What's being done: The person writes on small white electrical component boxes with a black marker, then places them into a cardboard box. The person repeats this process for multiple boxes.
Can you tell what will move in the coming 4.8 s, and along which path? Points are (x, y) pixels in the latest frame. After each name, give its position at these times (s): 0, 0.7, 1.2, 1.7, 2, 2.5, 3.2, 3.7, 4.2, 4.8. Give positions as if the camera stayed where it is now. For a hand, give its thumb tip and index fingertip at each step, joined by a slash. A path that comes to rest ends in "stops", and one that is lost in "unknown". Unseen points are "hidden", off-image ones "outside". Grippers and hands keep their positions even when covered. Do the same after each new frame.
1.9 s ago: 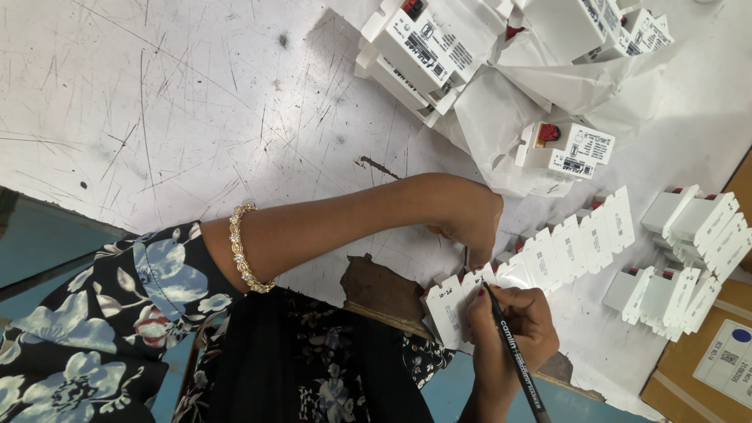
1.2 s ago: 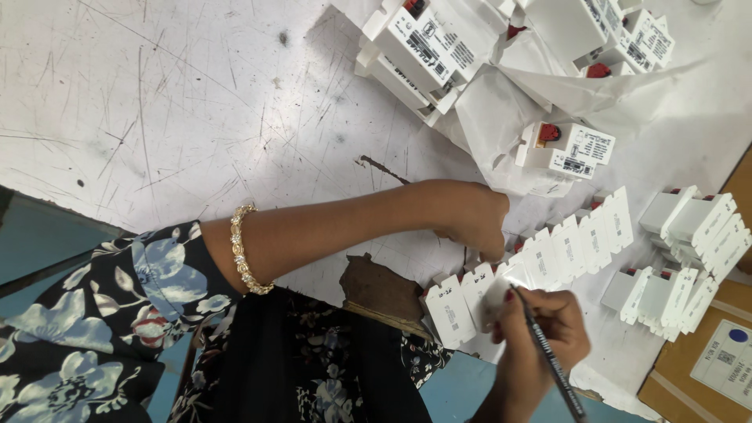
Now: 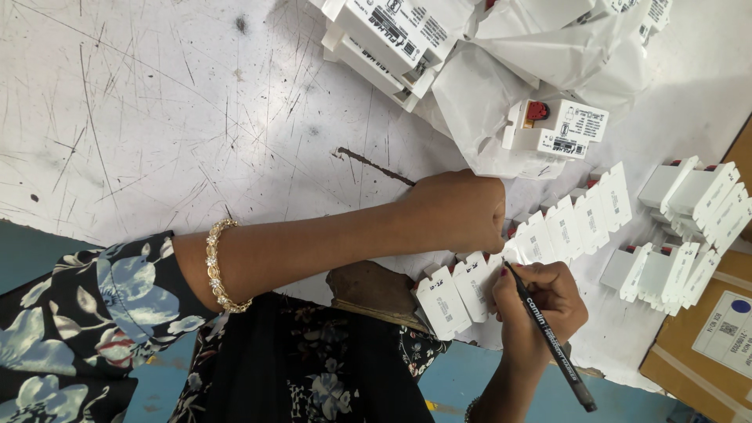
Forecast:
black marker pen: (549, 336) (554, 330) (550, 331) (560, 338) (592, 308) (579, 302) (578, 303) (586, 301) (583, 301) (594, 299)
left hand: (487, 249)/(479, 242) (489, 250)/(480, 245) (491, 250)/(484, 239) (490, 249)/(480, 241) (516, 231)/(506, 226) (526, 228)/(513, 227) (527, 226)/(515, 228) (528, 226)/(514, 227) (529, 225)/(515, 225) (529, 222)/(518, 217)
right hand: (506, 270)/(515, 274) (514, 267)/(521, 273) (515, 265)/(523, 273) (520, 269)/(526, 275) (544, 251)/(553, 252) (531, 243)/(542, 248) (536, 242)/(548, 247) (542, 240)/(552, 246) (543, 236)/(555, 244) (551, 239)/(562, 245)

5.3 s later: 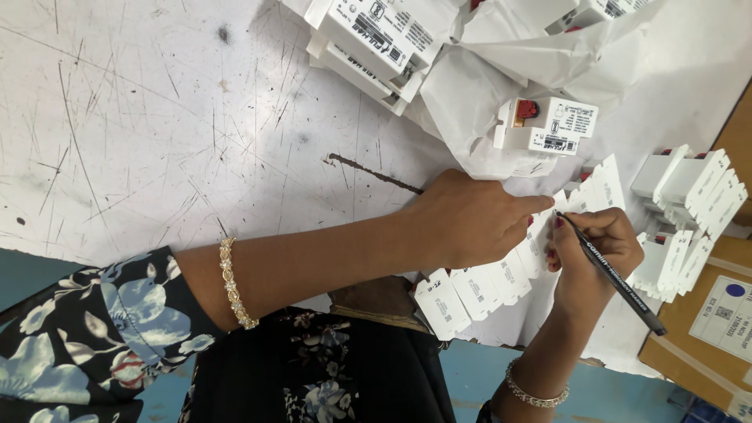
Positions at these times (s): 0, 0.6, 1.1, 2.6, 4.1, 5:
black marker pen: (611, 273) (610, 274) (612, 274) (623, 271) (623, 256) (618, 257)
left hand: (524, 225)/(545, 201) (524, 224)/(544, 199) (522, 224)/(544, 199) (517, 225)/(545, 198) (543, 201)/(582, 184) (537, 203)/(581, 183)
right hand: (563, 221)/(572, 225) (563, 221)/(573, 225) (567, 220)/(573, 229) (581, 215)/(586, 229) (576, 210)/(585, 215) (572, 207)/(582, 215)

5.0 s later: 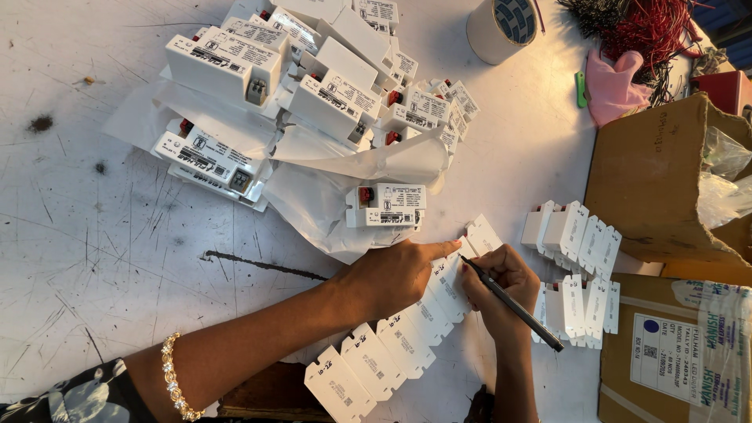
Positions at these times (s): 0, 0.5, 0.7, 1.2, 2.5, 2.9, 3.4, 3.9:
black marker pen: (511, 302) (512, 300) (511, 300) (511, 300) (532, 279) stops
left hand: (422, 269)/(457, 245) (421, 270)/(454, 246) (422, 268)/(454, 246) (421, 269)/(452, 246) (452, 271)/(455, 239) (458, 274)/(457, 235) stops
right hand: (465, 264)/(474, 269) (469, 264)/(475, 267) (469, 263)/(476, 266) (469, 260)/(476, 265) (490, 249)/(494, 250) stops

